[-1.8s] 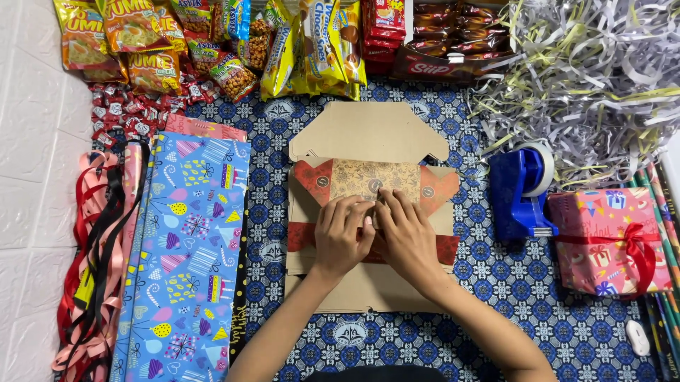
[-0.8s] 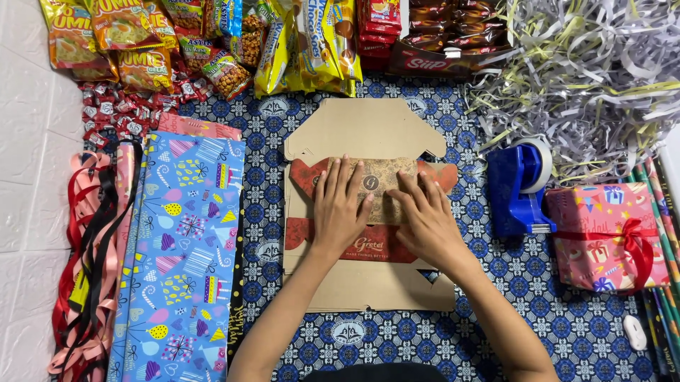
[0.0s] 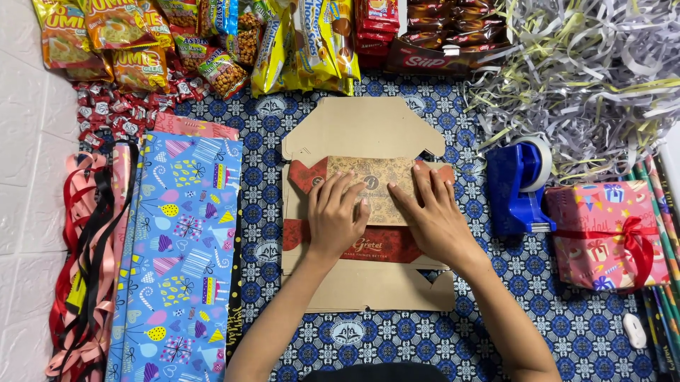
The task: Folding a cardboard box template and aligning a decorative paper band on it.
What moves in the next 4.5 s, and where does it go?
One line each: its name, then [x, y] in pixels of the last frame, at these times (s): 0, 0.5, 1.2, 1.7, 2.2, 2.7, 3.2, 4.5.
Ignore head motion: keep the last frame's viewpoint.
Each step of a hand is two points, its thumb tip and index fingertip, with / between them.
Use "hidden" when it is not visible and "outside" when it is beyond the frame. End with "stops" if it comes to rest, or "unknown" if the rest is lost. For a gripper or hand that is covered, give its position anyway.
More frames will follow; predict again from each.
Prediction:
left hand: [362, 200]/[363, 186] [363, 203]/[364, 188] [360, 204]/[366, 180] [356, 197]/[361, 178] [355, 196]/[360, 179] [365, 228]/[371, 189] [371, 210]/[368, 193] [381, 209]/[376, 175]
right hand: [413, 219]/[388, 186] [410, 229]/[392, 191] [396, 236]/[394, 193] [395, 238]/[392, 186] [397, 243]/[395, 185] [405, 246]/[391, 189] [382, 230]/[384, 187] [384, 202]/[401, 165]

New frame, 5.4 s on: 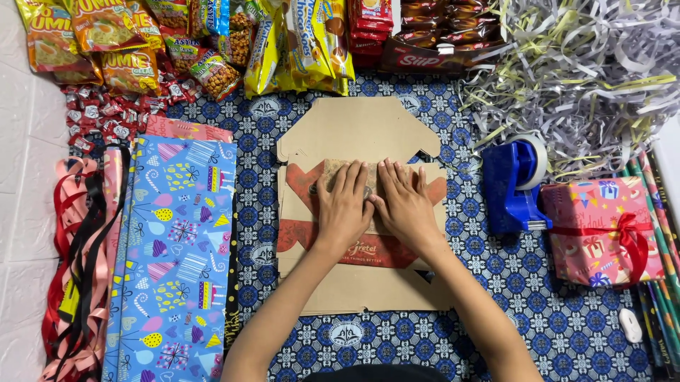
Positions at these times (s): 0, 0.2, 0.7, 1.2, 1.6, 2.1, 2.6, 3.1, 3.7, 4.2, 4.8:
left hand: [368, 204]/[367, 167] [366, 199]/[365, 165] [361, 199]/[350, 168] [361, 199]/[347, 168] [365, 193]/[349, 169] [366, 195]/[348, 168] [358, 191]/[335, 169] [345, 191]/[334, 170] [335, 190]/[334, 168] [330, 192]/[326, 169] [330, 193]/[326, 169]
right hand: [370, 196]/[380, 164] [369, 196]/[380, 164] [371, 190]/[378, 161] [371, 190]/[382, 161] [373, 190]/[371, 162] [373, 191]/[370, 163] [363, 189]/[359, 167] [360, 191]/[349, 166] [363, 190]/[342, 165] [351, 188]/[338, 166] [350, 190]/[336, 168]

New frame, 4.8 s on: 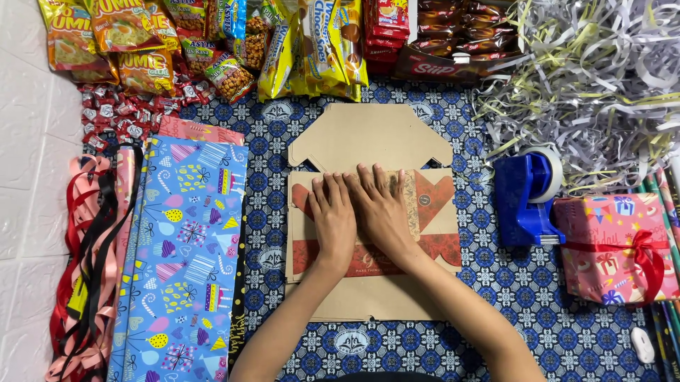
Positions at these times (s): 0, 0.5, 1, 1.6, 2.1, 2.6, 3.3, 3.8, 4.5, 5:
left hand: [340, 200]/[337, 176] [340, 200]/[344, 176] [348, 202]/[347, 176] [367, 206]/[374, 182] stops
right hand: [361, 198]/[347, 176] [370, 195]/[360, 169] [370, 194]/[382, 168] [393, 188]/[399, 170] [403, 186]/[401, 173] [409, 186]/[405, 175] [414, 184]/[410, 174] [398, 184]/[400, 173] [386, 192]/[388, 173] [382, 192]/[378, 171]

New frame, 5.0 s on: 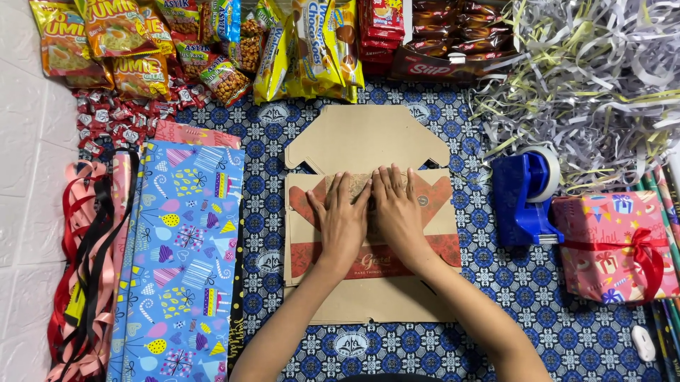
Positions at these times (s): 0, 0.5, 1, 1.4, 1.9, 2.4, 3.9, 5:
left hand: [363, 206]/[369, 185] [363, 204]/[361, 176] [363, 207]/[357, 180] [357, 199]/[341, 175] stops
right hand: [381, 194]/[376, 173] [364, 199]/[366, 173] [370, 198]/[361, 172] [366, 197]/[355, 172] [369, 197]/[353, 174] [365, 196]/[353, 175] [400, 194]/[385, 177] [417, 193]/[402, 177]

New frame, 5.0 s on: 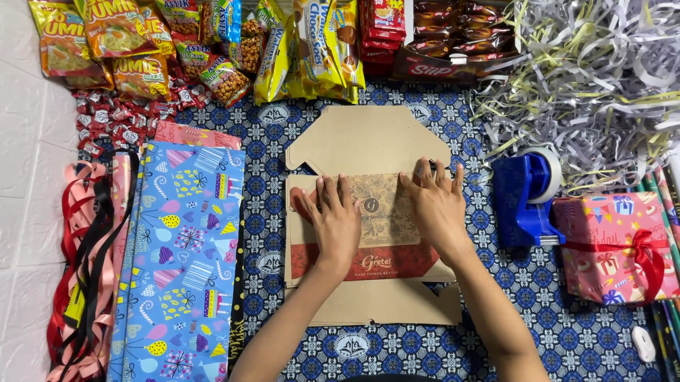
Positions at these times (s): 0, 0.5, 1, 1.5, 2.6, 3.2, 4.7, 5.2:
left hand: [359, 202]/[342, 178] [358, 203]/[342, 179] [359, 203]/[343, 179] [358, 202]/[344, 177] [325, 193]/[338, 177] [358, 138]/[358, 106] [348, 144]/[348, 135] [348, 152]/[349, 144]
right hand: [418, 194]/[403, 178] [420, 192]/[407, 177] [421, 192]/[410, 178] [387, 253]/[379, 196] [388, 138]/[391, 121] [393, 124]/[387, 112] [383, 135]/[385, 133] [385, 144]/[382, 141]

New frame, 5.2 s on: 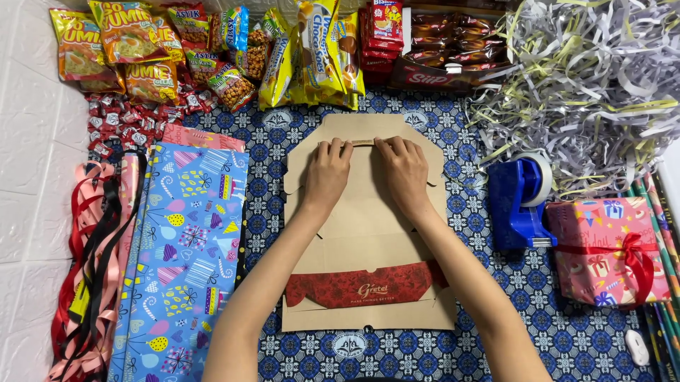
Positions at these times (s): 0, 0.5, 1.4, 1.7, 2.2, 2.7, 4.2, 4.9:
left hand: [347, 155]/[348, 148] [352, 167]/[350, 148] [350, 166]/[347, 146] [352, 168]/[345, 144] [352, 170]/[334, 144] [352, 170]/[336, 145] [349, 169]/[325, 146] [345, 168]/[325, 143]
right hand: [383, 148]/[379, 145] [380, 153]/[366, 141] [375, 161]/[357, 141] [372, 162]/[355, 140] [371, 163]/[355, 141] [370, 162]/[351, 140] [395, 161]/[384, 142] [398, 159]/[393, 140]

